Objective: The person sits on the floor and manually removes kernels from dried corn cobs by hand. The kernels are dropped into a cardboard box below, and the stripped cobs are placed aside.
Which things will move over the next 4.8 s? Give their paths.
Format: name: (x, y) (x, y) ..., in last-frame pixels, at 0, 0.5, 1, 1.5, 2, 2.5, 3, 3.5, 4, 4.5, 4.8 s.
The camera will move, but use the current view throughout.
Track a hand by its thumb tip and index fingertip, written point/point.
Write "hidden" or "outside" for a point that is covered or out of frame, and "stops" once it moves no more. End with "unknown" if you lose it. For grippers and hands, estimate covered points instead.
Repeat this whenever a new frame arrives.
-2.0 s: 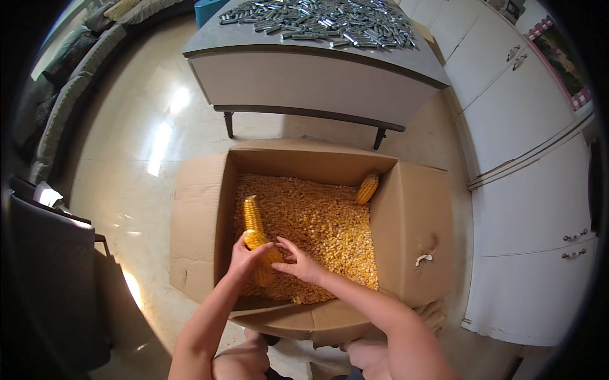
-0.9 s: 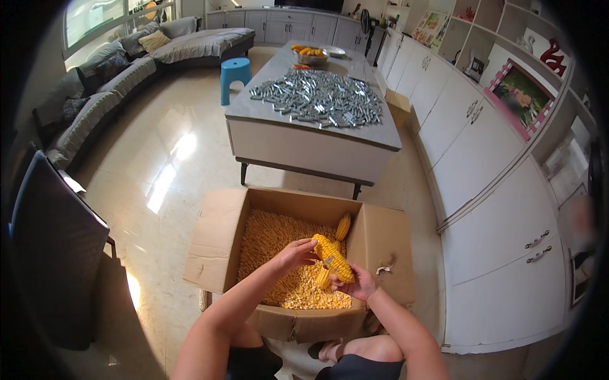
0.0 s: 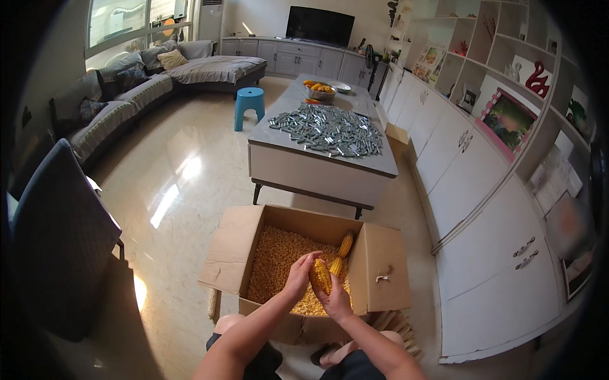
thick yellow corn cob: (321, 277) (312, 273) (312, 277) (315, 274) (314, 274) stops
left hand: (311, 256)/(320, 254) (303, 250)/(313, 253) (306, 256)/(310, 262) (313, 256)/(313, 257) (306, 255)/(313, 256) (304, 252)/(308, 249) (300, 250)/(306, 253) (305, 252)/(309, 261) (304, 251)/(314, 248) (305, 249)/(312, 252) (303, 252)/(308, 256)
right hand: (315, 287)/(328, 273) (308, 284)/(322, 269) (303, 287)/(317, 275) (308, 284)/(321, 273) (307, 284)/(319, 272) (308, 280)/(319, 269) (303, 283)/(314, 273) (302, 283)/(312, 277) (314, 271)/(312, 266) (312, 273)/(311, 268) (306, 277)/(308, 272)

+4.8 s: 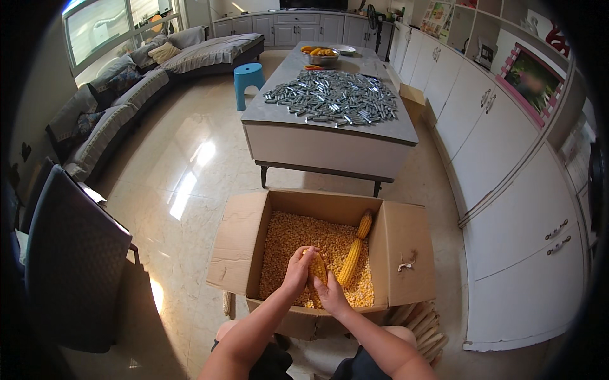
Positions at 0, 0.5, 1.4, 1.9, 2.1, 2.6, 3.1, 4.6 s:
thick yellow corn cob: (319, 270) (321, 272) (316, 273) (323, 258) (319, 256) (318, 264) (319, 265) (324, 264)
left hand: (310, 248)/(316, 250) (312, 248)/(320, 246) (306, 248)/(313, 253) (318, 251)/(328, 251) (317, 252)/(321, 245) (314, 261)/(321, 256) (316, 261)/(320, 255) (328, 272)/(321, 254)
right hand: (314, 278)/(318, 268) (322, 271)/(318, 264) (310, 284)/(318, 273) (328, 262)/(325, 252) (330, 253)/(336, 241) (331, 251)/(325, 248) (337, 249)/(327, 251) (335, 249)/(324, 251)

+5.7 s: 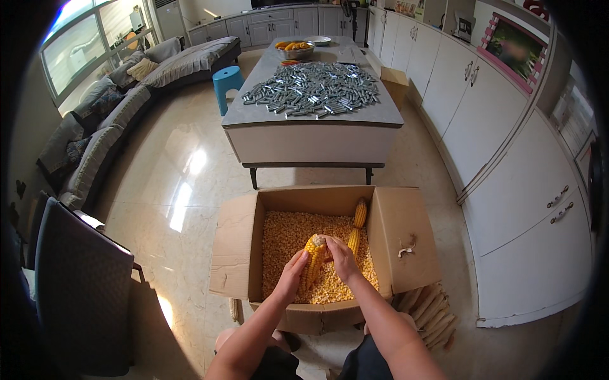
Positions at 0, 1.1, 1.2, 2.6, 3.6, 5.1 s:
left hand: (305, 253)/(314, 249) (312, 254)/(325, 258) (311, 253)/(325, 258) (323, 257)/(314, 247) (297, 242)/(298, 242) (306, 247)/(308, 248)
right hand: (330, 240)/(320, 236) (331, 237)/(320, 240) (330, 237)/(319, 240) (328, 243)/(316, 244) (304, 273)/(305, 263) (308, 277)/(316, 265)

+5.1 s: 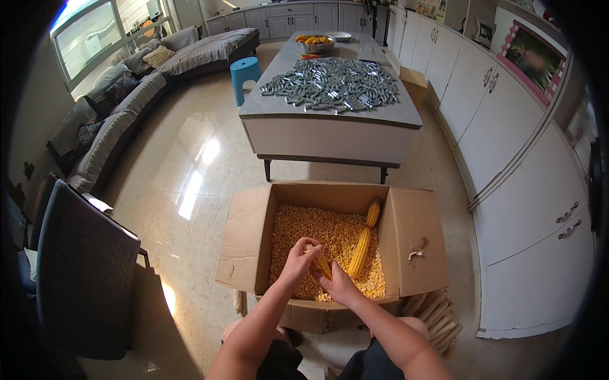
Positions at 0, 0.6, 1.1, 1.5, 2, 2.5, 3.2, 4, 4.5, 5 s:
right hand: (317, 274)/(326, 262) (318, 273)/(325, 262) (320, 273)/(329, 263) (323, 271)/(329, 262) (319, 273)/(327, 261) (325, 272)/(335, 258) (329, 264)/(334, 253) (324, 266)/(322, 255) (331, 261)/(324, 259) (326, 267)/(333, 256)

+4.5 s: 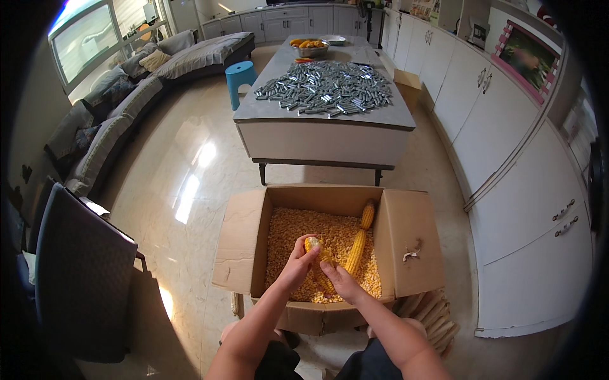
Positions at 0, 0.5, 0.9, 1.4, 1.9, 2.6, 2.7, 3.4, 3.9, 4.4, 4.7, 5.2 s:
thick yellow corn cob: (324, 260) (325, 259) (326, 257) (328, 257) (328, 253) (331, 241) (333, 242) (338, 245) (337, 247) (339, 248) (340, 248) (334, 248)
left hand: (318, 247)/(317, 236) (321, 246)/(320, 238) (324, 243)/(318, 234) (317, 244)/(319, 235) (327, 244)/(317, 230) (335, 251)/(333, 238) (335, 251)/(333, 238) (342, 260)/(336, 244) (339, 261)/(329, 244) (341, 265)/(330, 246) (338, 266)/(327, 247) (335, 262)/(325, 246)
right hand: (325, 263)/(318, 261) (321, 268)/(327, 258) (319, 270)/(337, 254) (323, 271)/(337, 250) (321, 266)/(340, 247) (342, 240)/(341, 234) (345, 238)/(344, 227) (345, 238)/(339, 234) (340, 239)/(337, 242) (350, 235)/(340, 239) (340, 238)/(337, 243) (340, 240)/(336, 246)

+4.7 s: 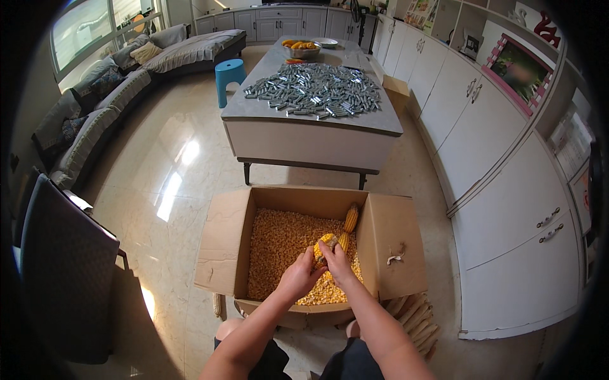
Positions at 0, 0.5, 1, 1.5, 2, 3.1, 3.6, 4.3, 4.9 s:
left hand: (322, 268)/(311, 249) (320, 264)/(309, 248) (320, 268)/(309, 248) (319, 263)/(309, 246) (321, 264)/(309, 246) (320, 259)/(319, 255) (313, 252)/(317, 258) (320, 257)/(323, 260) (317, 257)/(323, 262)
right hand: (324, 241)/(321, 246) (324, 242)/(320, 249) (318, 245)/(319, 247) (324, 242)/(321, 248) (320, 243)/(320, 246) (324, 240)/(325, 235) (322, 243)/(328, 230) stops

